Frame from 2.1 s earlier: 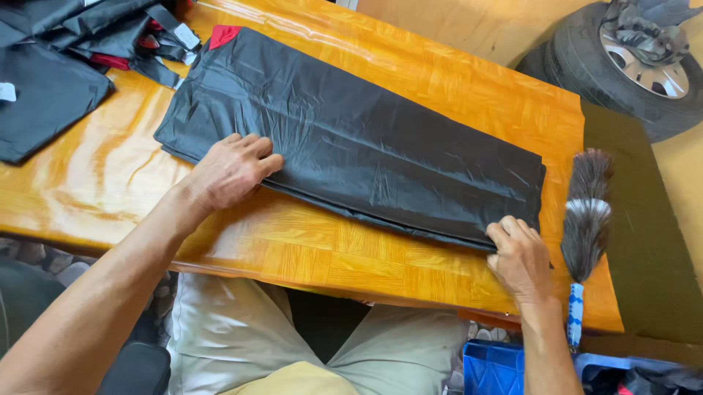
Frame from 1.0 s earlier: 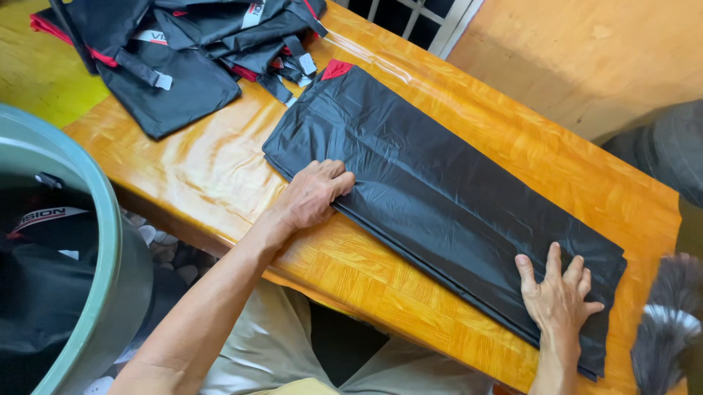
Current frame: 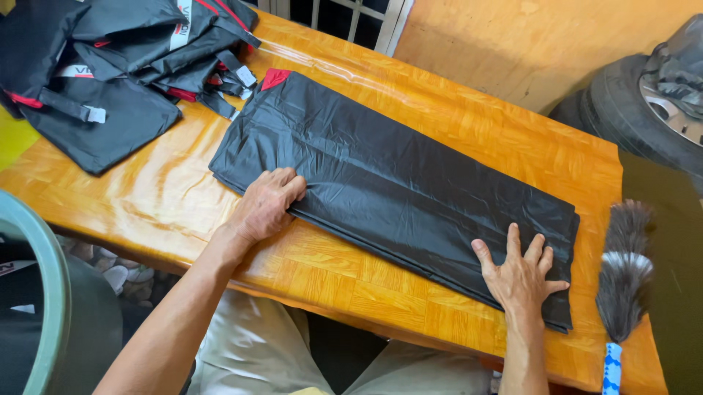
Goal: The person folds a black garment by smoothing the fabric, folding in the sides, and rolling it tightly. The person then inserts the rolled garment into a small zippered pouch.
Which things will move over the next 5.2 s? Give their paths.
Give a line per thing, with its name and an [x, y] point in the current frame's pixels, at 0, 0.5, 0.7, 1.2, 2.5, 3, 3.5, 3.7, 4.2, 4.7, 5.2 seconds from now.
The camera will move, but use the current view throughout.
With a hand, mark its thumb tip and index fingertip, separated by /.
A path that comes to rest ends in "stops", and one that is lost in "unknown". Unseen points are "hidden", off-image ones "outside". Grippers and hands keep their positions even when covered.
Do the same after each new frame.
folded black garment with red patch: [391, 193] [382, 205] [385, 203] [386, 205] [386, 202] [384, 202] [380, 203] [383, 202] [383, 199] [378, 195] [378, 192]
left hand: [297, 213]/[296, 204] [277, 234]/[294, 213] [324, 245]/[322, 209] [341, 196]/[330, 183] [300, 169]/[274, 169] [308, 174]/[271, 166] [309, 174]/[272, 167] [307, 175]/[276, 166] [304, 174]/[275, 164] [298, 170]/[274, 165] [298, 161]/[272, 157]
right hand: [479, 245]/[512, 233] [441, 249]/[471, 220] [396, 243]/[409, 219] [378, 224]/[398, 210] [548, 271]/[549, 273] [547, 271]/[551, 272] [543, 257]/[549, 254] [435, 214]/[436, 208] [488, 246]/[492, 250] [536, 265]/[543, 270] [540, 266]/[538, 269]

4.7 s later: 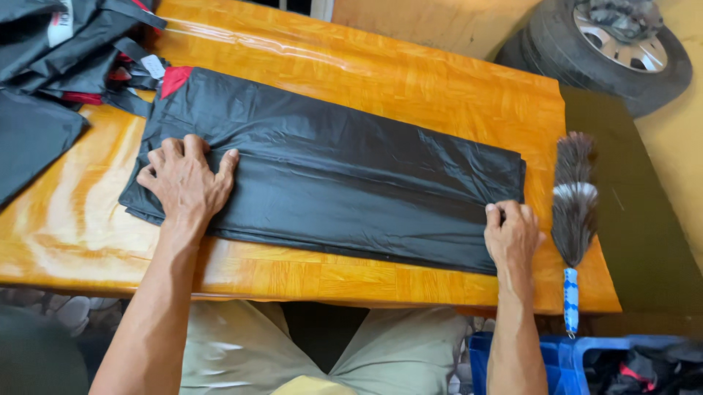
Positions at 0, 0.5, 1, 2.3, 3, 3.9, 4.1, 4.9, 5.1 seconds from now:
folded black garment with red patch: [324, 173] [323, 170] [316, 175] [314, 183] [314, 183] [326, 182] [325, 184] [313, 181] [314, 186]
feather duster with blue handle: [573, 219] [573, 219] [573, 219] [434, 193] [576, 217] [595, 223] stops
left hand: [234, 161]/[205, 161] [233, 152]/[203, 152] [182, 164]/[144, 168] [324, 198]/[308, 150] [312, 229]/[300, 217] [405, 266]/[409, 242] [402, 254]/[403, 243] [393, 209]/[414, 200] [396, 211]/[417, 198]
right hand: [492, 212]/[499, 215] [495, 213]/[494, 216] [474, 176]/[499, 154] [461, 291]/[455, 245] [562, 275]/[581, 267] [538, 248]/[533, 244] [547, 237]/[532, 233] [538, 263]/[539, 262] [567, 289]/[580, 284]

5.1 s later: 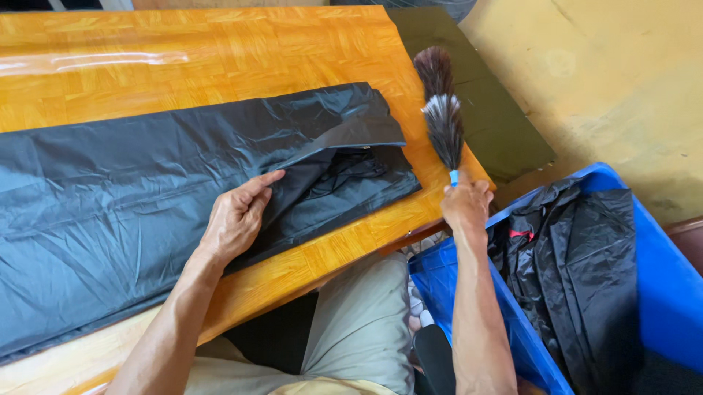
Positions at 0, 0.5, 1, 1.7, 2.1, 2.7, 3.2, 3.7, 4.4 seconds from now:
folded black garment with red patch: [156, 215] [164, 210] [159, 210] [153, 209] [144, 208] [151, 207] [151, 207] [181, 212] [159, 217]
feather duster with blue handle: [446, 132] [378, 150] [425, 144] [438, 121] [433, 128] [437, 129] [418, 145] stops
left hand: [269, 198]/[284, 176] [262, 205]/[272, 186] [266, 204]/[278, 186] [265, 202]/[277, 181] [280, 213]/[249, 156] [308, 252]/[309, 216] [297, 255]/[280, 217] outside outside
right hand: [451, 194]/[459, 184] [411, 223]/[407, 196] [428, 217]/[428, 188] [422, 153]/[426, 139] [275, 81]/[321, 57] [424, 199]/[459, 161] [335, 169]/[350, 143] [341, 167]/[361, 141] [340, 167]/[360, 140]

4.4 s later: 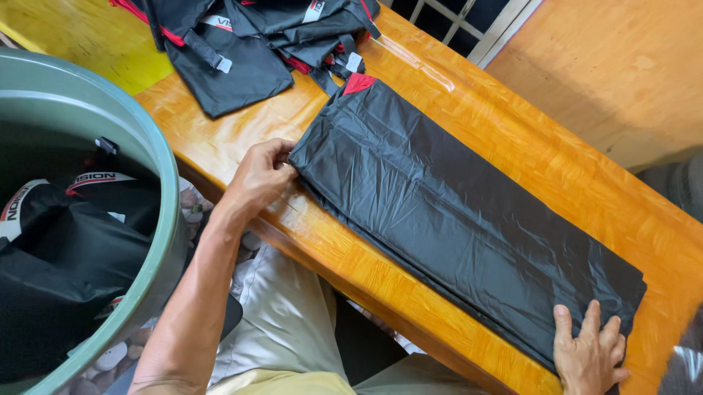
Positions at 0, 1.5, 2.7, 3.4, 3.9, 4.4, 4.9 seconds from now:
left hand: [286, 179]/[310, 161] [317, 155]/[291, 172] [341, 111]/[344, 117] [362, 68]/[357, 74] [366, 78]/[357, 79] [344, 105]/[338, 102] [335, 112]/[344, 109]
right hand: [563, 311]/[597, 311] [563, 312]/[594, 313] [560, 316]/[594, 315] [560, 316]/[593, 314] [556, 316]/[594, 315] [552, 314]/[595, 316] [550, 315]/[593, 313]

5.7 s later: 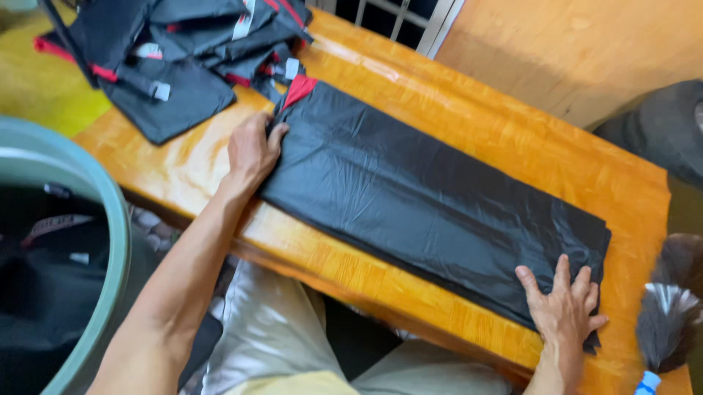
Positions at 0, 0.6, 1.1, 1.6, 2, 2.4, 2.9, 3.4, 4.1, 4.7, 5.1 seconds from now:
folded black garment with red patch: [426, 206] [425, 206] [431, 201] [427, 194] [438, 191] [438, 191] [438, 191] [428, 191] [494, 99] [405, 191] [405, 191]
feather duster with blue handle: [666, 325] [666, 325] [666, 325] [666, 325] [666, 325] [687, 330] [691, 314] [691, 314] [691, 314] [691, 314] [671, 313]
left hand: [286, 131]/[273, 129] [256, 158]/[245, 178] [257, 174]/[241, 169] [328, 154]/[324, 153] [378, 239]/[390, 219] [376, 262]/[391, 229] [319, 119]/[289, 106] [330, 128]/[345, 105] unknown
right hand: [522, 273]/[566, 265] [523, 271]/[566, 265] [526, 274]/[567, 268] [525, 272]/[566, 266] [573, 291]/[626, 286] [629, 374]/[682, 376] [606, 238]/[636, 225] [568, 242]/[566, 230] outside [613, 366]/[655, 351] [638, 376]/[659, 376]

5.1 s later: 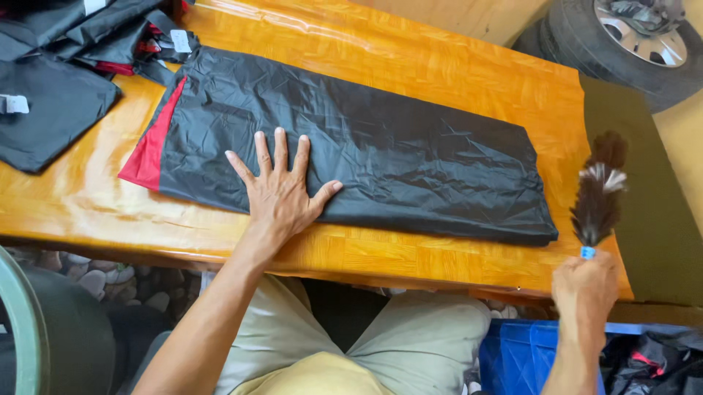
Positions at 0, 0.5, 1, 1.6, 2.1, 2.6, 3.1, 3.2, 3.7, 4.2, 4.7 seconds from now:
folded black garment with red patch: [349, 154] [349, 154] [349, 154] [349, 154] [349, 154] [349, 154] [344, 153] [339, 154] [339, 161] [325, 169] [317, 172]
feather duster with blue handle: [598, 204] [466, 190] [487, 183] [296, 134] [512, 190] [596, 196] stops
left hand: [341, 190]/[306, 143] [343, 196]/[306, 147] [309, 189]/[249, 151] [303, 202]/[240, 168] [311, 199]/[237, 164] [342, 164]/[305, 121] [365, 103]/[360, 105] [360, 106]/[360, 104] [360, 123]/[359, 109] [365, 116]/[361, 109] [368, 120]/[371, 103]
right hand: [580, 265]/[596, 259] [497, 292]/[487, 246] [486, 268]/[489, 231] [345, 217]/[325, 189] [525, 279]/[529, 244] [582, 229]/[579, 228] [534, 233]/[569, 257] [531, 238]/[560, 258] [532, 255]/[544, 259] [459, 223]/[479, 195] [412, 147]/[433, 125]

